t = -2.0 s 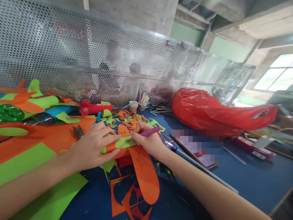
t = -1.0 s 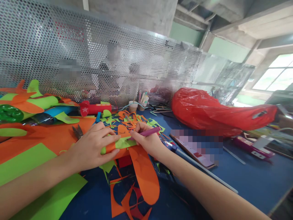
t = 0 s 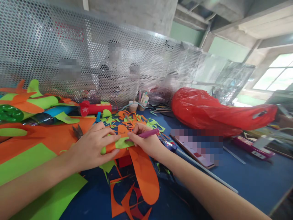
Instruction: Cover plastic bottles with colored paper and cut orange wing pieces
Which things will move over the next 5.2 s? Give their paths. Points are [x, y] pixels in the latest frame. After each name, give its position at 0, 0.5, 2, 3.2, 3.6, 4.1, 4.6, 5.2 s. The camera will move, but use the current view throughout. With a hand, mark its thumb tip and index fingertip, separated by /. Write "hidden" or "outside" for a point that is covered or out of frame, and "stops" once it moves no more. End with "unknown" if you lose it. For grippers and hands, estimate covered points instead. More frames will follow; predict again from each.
right hand: [128, 132]/[136, 136] [131, 131]/[139, 135] [132, 133]/[139, 135] [134, 132]/[140, 135] stops

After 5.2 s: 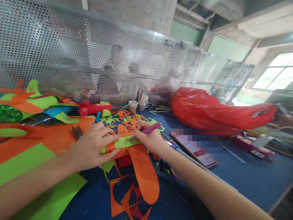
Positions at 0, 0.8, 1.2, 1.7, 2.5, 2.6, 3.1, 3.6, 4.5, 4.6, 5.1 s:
right hand: [134, 133]/[140, 135] [130, 126]/[137, 135] [128, 132]/[137, 135] [129, 133]/[138, 136] [131, 134]/[138, 136] [132, 133]/[140, 136] [132, 133]/[139, 135] [130, 133]/[138, 136] [131, 131]/[139, 135] stops

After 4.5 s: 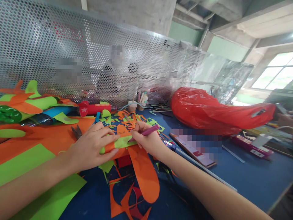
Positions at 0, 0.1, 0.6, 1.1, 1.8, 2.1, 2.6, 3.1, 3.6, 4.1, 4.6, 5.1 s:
purple marker pen: [146, 133] [147, 131] [148, 130] [148, 130] [147, 131] [150, 129] [153, 125] [150, 127] stops
right hand: [130, 132]/[138, 135] [132, 131]/[139, 135] [133, 132]/[139, 135] [133, 132]/[139, 134] [132, 134]/[140, 135] [134, 128]/[141, 132] [135, 123]/[143, 128] [136, 129]/[143, 130] stops

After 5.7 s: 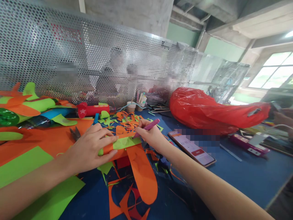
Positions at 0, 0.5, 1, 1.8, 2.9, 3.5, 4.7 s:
right hand: [135, 129]/[141, 131] [134, 129]/[140, 131] [135, 128]/[141, 131] [136, 128]/[141, 130] [136, 128]/[142, 130] [132, 122]/[138, 132] [132, 130]/[138, 131]

